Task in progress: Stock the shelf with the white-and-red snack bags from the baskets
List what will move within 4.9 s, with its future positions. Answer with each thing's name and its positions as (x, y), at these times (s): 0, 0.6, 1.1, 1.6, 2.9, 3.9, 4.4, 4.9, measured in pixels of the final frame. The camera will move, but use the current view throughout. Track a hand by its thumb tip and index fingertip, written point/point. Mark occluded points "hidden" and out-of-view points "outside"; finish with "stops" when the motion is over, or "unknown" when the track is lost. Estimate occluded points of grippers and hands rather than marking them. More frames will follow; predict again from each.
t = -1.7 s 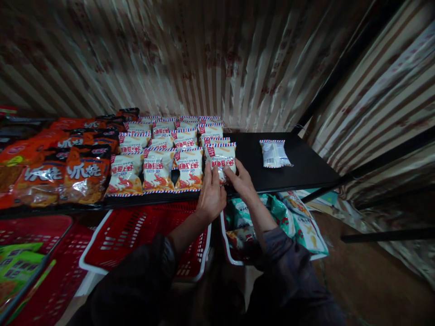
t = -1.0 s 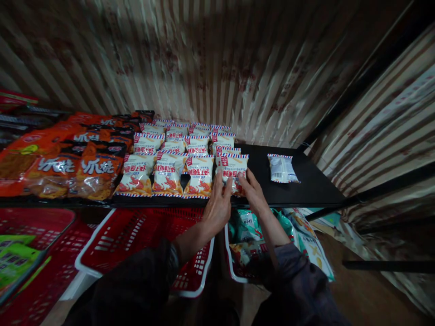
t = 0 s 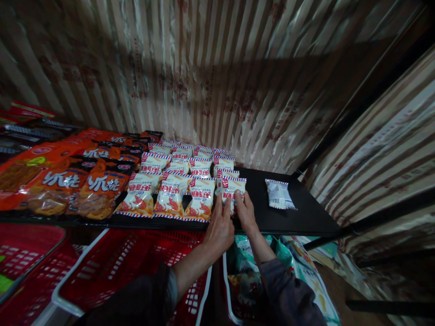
left hand: (228, 221)/(230, 197) (229, 221)/(228, 195) (229, 222)/(230, 196) (229, 223)/(231, 196) (230, 196)/(221, 175) (228, 176)/(224, 167) (227, 175)/(226, 170) (222, 177)/(221, 168)
right hand: (238, 191)/(235, 186) (238, 190)/(235, 187) (237, 190)/(236, 186) (236, 193)/(240, 185) (236, 183)/(235, 183) (235, 180)/(233, 177) (236, 180)/(234, 176) (240, 184)/(240, 179)

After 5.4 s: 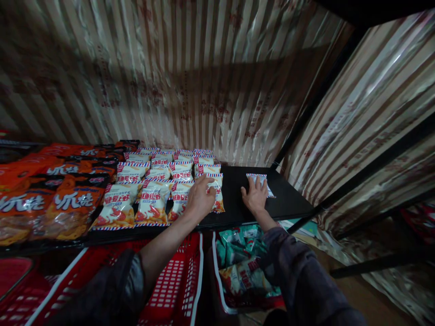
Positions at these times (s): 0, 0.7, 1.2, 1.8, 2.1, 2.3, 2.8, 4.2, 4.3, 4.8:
white-and-red snack bag: (260, 186) (252, 199) (242, 195) (175, 196) (173, 199) (167, 203) (169, 214) (185, 208) (187, 206) (192, 204)
left hand: (210, 188)/(216, 182) (208, 218)/(218, 216) (201, 213)/(206, 214) (153, 180)/(172, 178) (170, 198)/(172, 182) (167, 203)/(170, 187) (173, 216)/(177, 199) (177, 216)/(184, 204) (178, 218)/(184, 206) (177, 222)/(179, 214)
right hand: (243, 188)/(249, 179) (249, 210)/(252, 198) (263, 201)/(251, 194) (200, 202)/(193, 192) (194, 206)/(187, 198) (193, 203)/(188, 199) (188, 194)/(190, 194) (205, 187)/(207, 185) (209, 185)/(209, 184) (212, 184)/(215, 183)

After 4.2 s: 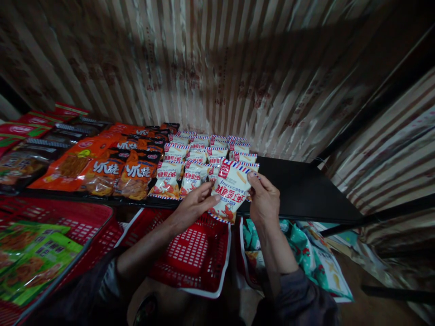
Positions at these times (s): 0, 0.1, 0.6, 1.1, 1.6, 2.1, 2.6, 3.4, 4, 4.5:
white-and-red snack bag: (230, 190) (233, 189) (237, 187) (240, 187) (241, 188) (230, 192) (206, 171) (198, 179) (185, 194) (184, 192)
left hand: (224, 196)/(227, 186) (223, 197)/(226, 188) (221, 201)/(220, 195) (220, 204)/(218, 198) (222, 207)/(221, 200) (232, 204)/(229, 190) (205, 174)/(204, 168) (194, 170)/(194, 167) (179, 167)/(176, 167) (178, 162)/(169, 166)
right hand: (248, 173)/(248, 172) (252, 172)/(250, 171) (255, 171)/(256, 171) (260, 170)/(261, 170) (262, 170)/(261, 170) (248, 173)/(246, 172) (230, 180)/(228, 176) (213, 192)/(216, 184) (208, 200)/(210, 191) (209, 199)/(215, 195)

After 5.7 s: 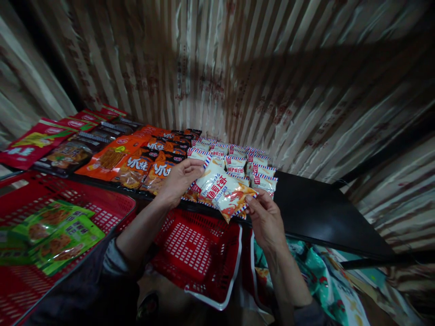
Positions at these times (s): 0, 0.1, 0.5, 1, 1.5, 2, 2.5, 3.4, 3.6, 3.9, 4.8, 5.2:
white-and-red snack bag: (223, 189) (224, 189) (225, 187) (222, 187) (215, 192) (210, 191) (215, 204) (229, 206) (236, 204) (229, 195) (218, 182) (222, 183)
left hand: (207, 170)/(205, 166) (209, 172)/(205, 165) (213, 174)/(208, 167) (213, 167)/(211, 171) (203, 166)/(204, 171) (198, 167)/(197, 170) (209, 177)/(209, 180) (227, 188)/(227, 189) (238, 202)/(240, 196) (230, 190)/(230, 185) (218, 176)/(218, 174) (217, 175)/(219, 175)
right hand: (247, 196)/(251, 193) (248, 196)/(252, 192) (250, 196)/(253, 192) (238, 211)/(226, 205) (212, 224)/(200, 220) (212, 223)/(205, 213) (239, 198)/(236, 192) (254, 192)/(252, 197) (259, 190)/(258, 195) (258, 189)/(253, 191) (235, 199)/(236, 198) (237, 200)/(238, 197)

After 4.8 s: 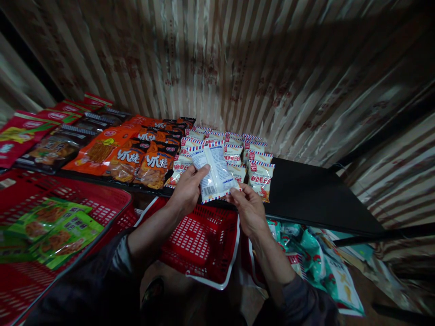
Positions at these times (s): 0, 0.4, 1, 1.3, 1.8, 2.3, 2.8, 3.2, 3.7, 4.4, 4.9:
white-and-red snack bag: (213, 171) (217, 172) (220, 171) (218, 171) (221, 172) (218, 176) (215, 174) (221, 173) (231, 173) (238, 171) (227, 174)
left hand: (212, 165)/(212, 162) (211, 164)/(213, 164) (217, 169)/(217, 168) (217, 170)/(215, 169) (221, 173)/(217, 169) (219, 173)/(216, 169) (218, 172)/(211, 169) (217, 170)/(215, 173) (219, 172)/(225, 169) (226, 183)/(229, 174) (222, 175)/(221, 175)
right hand: (230, 187)/(231, 186) (233, 188)/(234, 185) (234, 187)/(235, 187) (232, 187)/(233, 184) (237, 192)/(230, 176) (235, 195)/(229, 174) (221, 205)/(220, 177) (218, 201)/(229, 174) (223, 197)/(241, 173) (242, 188)/(246, 176) (236, 192)/(234, 186)

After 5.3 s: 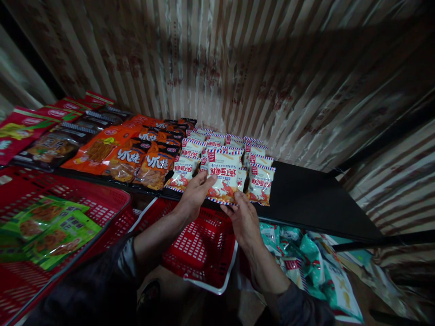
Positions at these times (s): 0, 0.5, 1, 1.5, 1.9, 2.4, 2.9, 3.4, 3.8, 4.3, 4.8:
white-and-red snack bag: (224, 177) (235, 177) (244, 182) (234, 188) (233, 187) (234, 187) (233, 187) (234, 185) (234, 181) stops
left hand: (221, 174)/(221, 173) (228, 183)/(224, 175) (232, 192)/(231, 179) (225, 202)/(225, 189) (225, 203)/(224, 189) (226, 198)/(223, 187) (224, 197)/(219, 186) (224, 196)/(222, 184) (225, 192)/(223, 178) (225, 189)/(220, 174) (226, 190)/(223, 175)
right hand: (236, 192)/(233, 192) (241, 194)/(238, 191) (248, 197)/(245, 194) (242, 202)/(239, 202) (241, 201)/(243, 195) (237, 199)/(247, 188) (237, 191)/(243, 180) (236, 189)/(240, 180) (236, 185)/(244, 174) (236, 183)/(248, 170) (237, 184)/(249, 172)

